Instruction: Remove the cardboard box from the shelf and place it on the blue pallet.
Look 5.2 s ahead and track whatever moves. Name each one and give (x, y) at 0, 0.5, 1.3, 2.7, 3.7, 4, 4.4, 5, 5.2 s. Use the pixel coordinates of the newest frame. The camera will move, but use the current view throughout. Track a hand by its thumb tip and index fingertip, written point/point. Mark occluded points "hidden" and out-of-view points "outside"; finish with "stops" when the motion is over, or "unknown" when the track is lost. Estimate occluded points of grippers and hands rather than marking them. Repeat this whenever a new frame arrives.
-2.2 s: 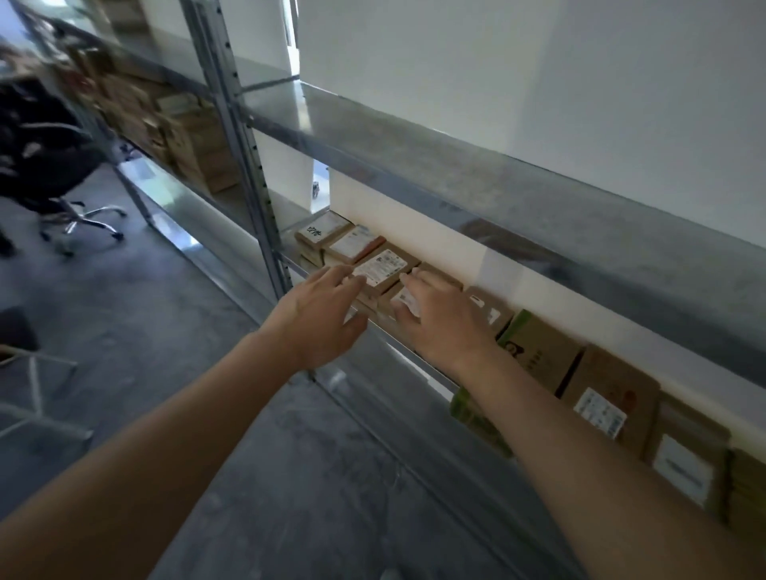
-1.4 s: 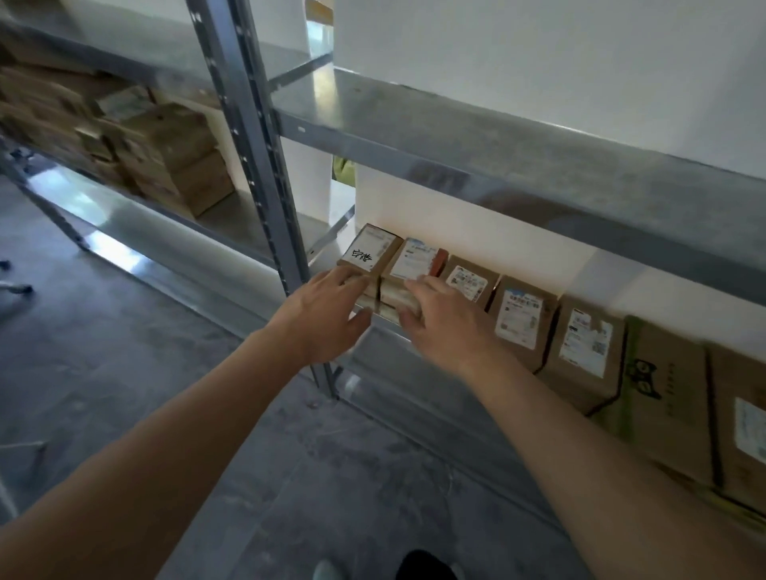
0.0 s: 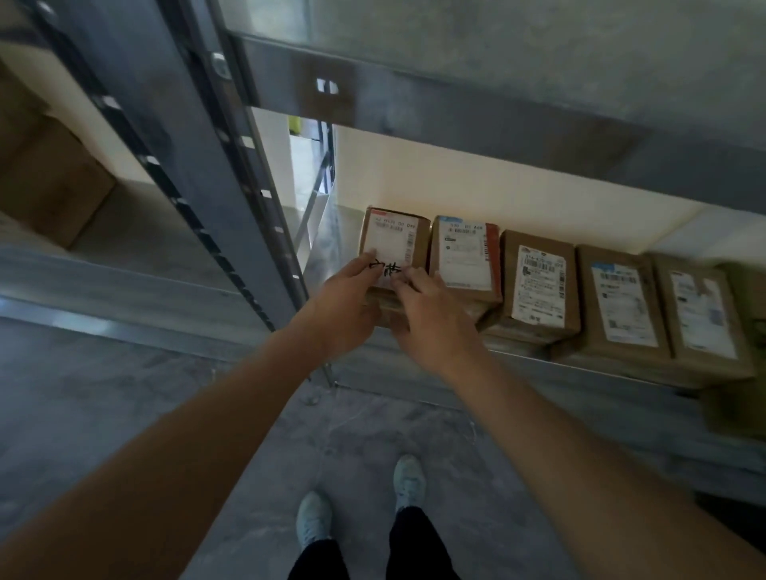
small cardboard box with black handwriting on white label: (393, 248) (383, 266) (385, 250) outside outside outside outside outside outside
left hand: (372, 302)/(383, 268) (368, 300)/(372, 265) (368, 286)/(369, 243) outside outside outside outside outside outside
right hand: (393, 321)/(394, 276) (391, 303)/(396, 278) (398, 291)/(405, 253) outside outside outside outside outside outside

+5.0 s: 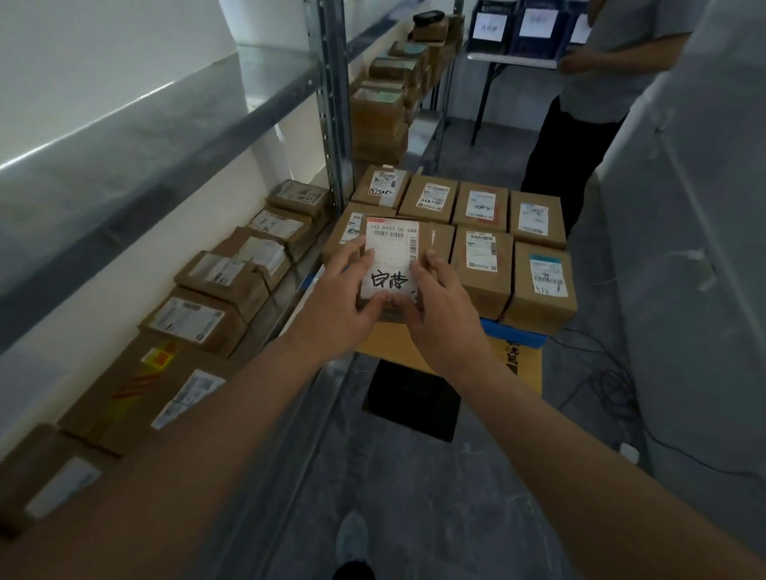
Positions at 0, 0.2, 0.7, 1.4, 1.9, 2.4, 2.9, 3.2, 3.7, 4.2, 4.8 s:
small cardboard box with black handwriting on white label: (394, 261) (388, 226) (389, 191) (389, 166) (386, 164) (382, 164) (382, 164) (382, 160) (377, 165) stops
left hand: (385, 291)/(366, 248) (376, 245)/(363, 210) (381, 197)/(371, 172) (383, 166)/(376, 149) (377, 163)/(374, 148) (376, 166)/(374, 151) (375, 167)/(375, 150) (376, 163)/(375, 149) (379, 156)/(373, 154) (361, 162)/(350, 172) (310, 192)/(294, 206)
right hand: (400, 293)/(416, 260) (389, 245)/(404, 222) (391, 199)/(400, 182) (400, 166)/(399, 157) (395, 174)/(392, 158) (390, 172)/(388, 156) (390, 175)/(389, 157) (390, 167)/(390, 153) (390, 151)/(393, 150) (375, 153)/(376, 154) (319, 179)/(318, 180)

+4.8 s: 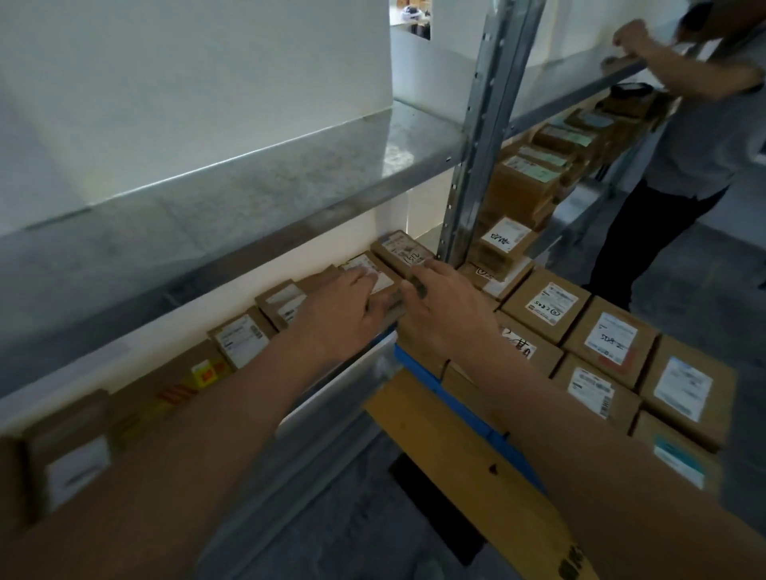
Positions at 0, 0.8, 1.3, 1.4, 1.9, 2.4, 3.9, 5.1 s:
left hand: (388, 291)/(374, 288) (184, 492)/(162, 463) outside outside unknown
right hand: (404, 279)/(407, 273) (199, 463)/(201, 425) outside outside unknown

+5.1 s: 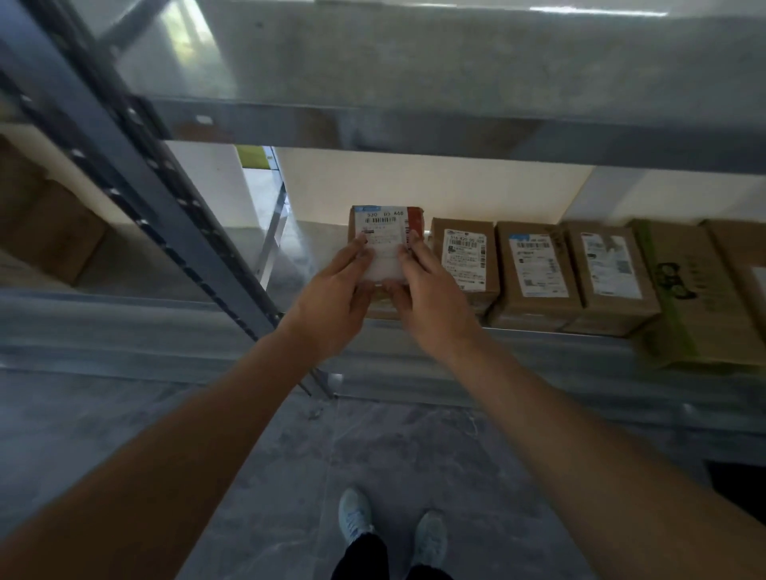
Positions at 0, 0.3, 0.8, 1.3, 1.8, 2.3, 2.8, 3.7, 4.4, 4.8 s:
small cardboard box with red tape and blue-cornered label: (387, 243) (414, 250) (513, 264) (707, 363) outside outside outside outside outside outside
left hand: (365, 288)/(365, 253) (396, 301)/(388, 253) (479, 332)/(475, 262) (645, 447)/(677, 354) outside outside outside outside outside outside
right hand: (389, 282)/(403, 242) (422, 298)/(446, 239) (515, 344)/(579, 263) (700, 484)/outside outside outside outside outside outside outside

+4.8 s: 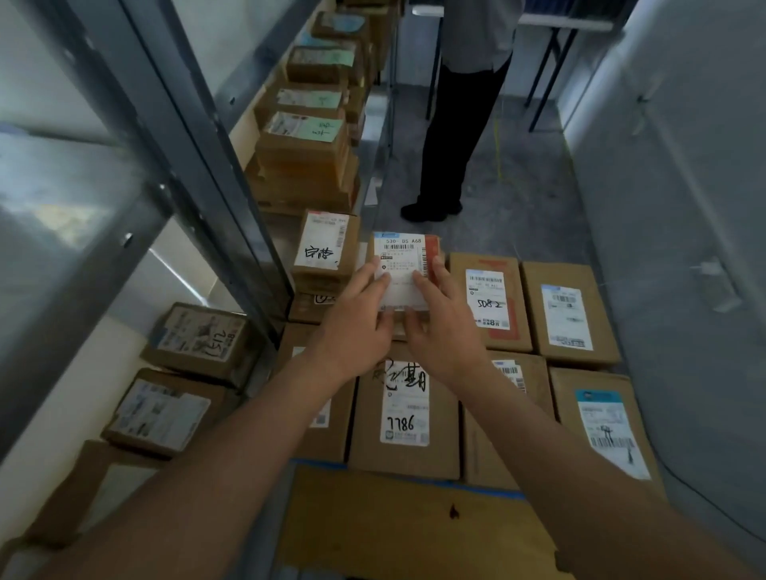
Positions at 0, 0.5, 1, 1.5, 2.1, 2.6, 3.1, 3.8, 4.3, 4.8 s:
small cardboard box with red tape and blue-cornered label: (405, 269) (395, 248) (386, 250) (385, 249) (375, 245) (375, 245) (375, 245) (375, 245) hidden hidden
left hand: (391, 308)/(382, 269) (389, 265)/(382, 234) (386, 271)/(380, 246) (381, 268)/(377, 244) (389, 274)/(378, 244) (389, 315)/(371, 285) (305, 539)/(266, 488) unknown
right hand: (408, 308)/(420, 269) (400, 269)/(407, 239) (394, 268)/(400, 241) (391, 264)/(399, 240) (406, 262)/(413, 244) (403, 314)/(401, 280) (326, 499)/(308, 423) unknown

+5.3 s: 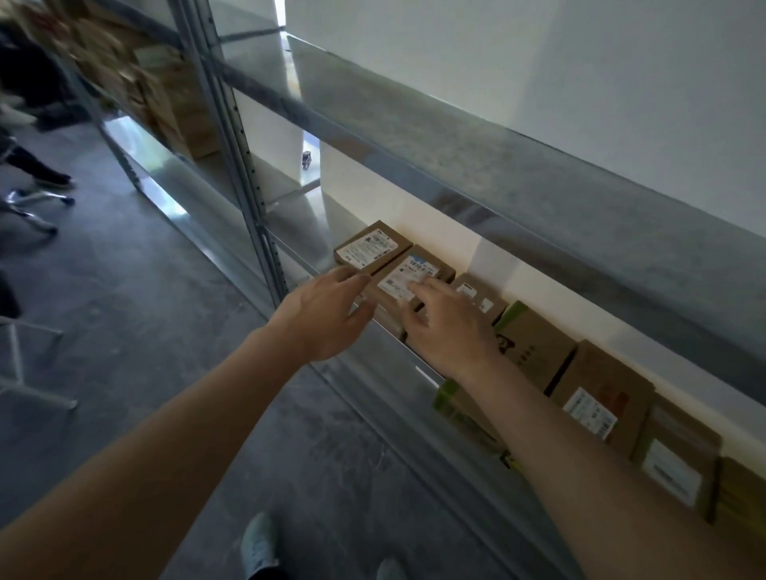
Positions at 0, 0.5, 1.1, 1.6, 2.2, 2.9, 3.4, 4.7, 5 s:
small cardboard box with densely printed white label: (370, 249) (370, 249) (370, 249) (374, 250) (356, 256) (337, 228) (326, 236) outside outside
left hand: (375, 296)/(373, 274) (314, 258)/(327, 250) (336, 249)/(346, 242) (348, 254)/(364, 244) (325, 254)/(346, 239) (295, 231)/(316, 209) (271, 241)/(299, 214) outside outside
right hand: (401, 297)/(409, 284) (334, 263)/(351, 253) (345, 254)/(357, 243) (349, 257)/(362, 250) (332, 256)/(357, 246) (303, 242)/(334, 219) (274, 249)/(316, 230) outside unknown

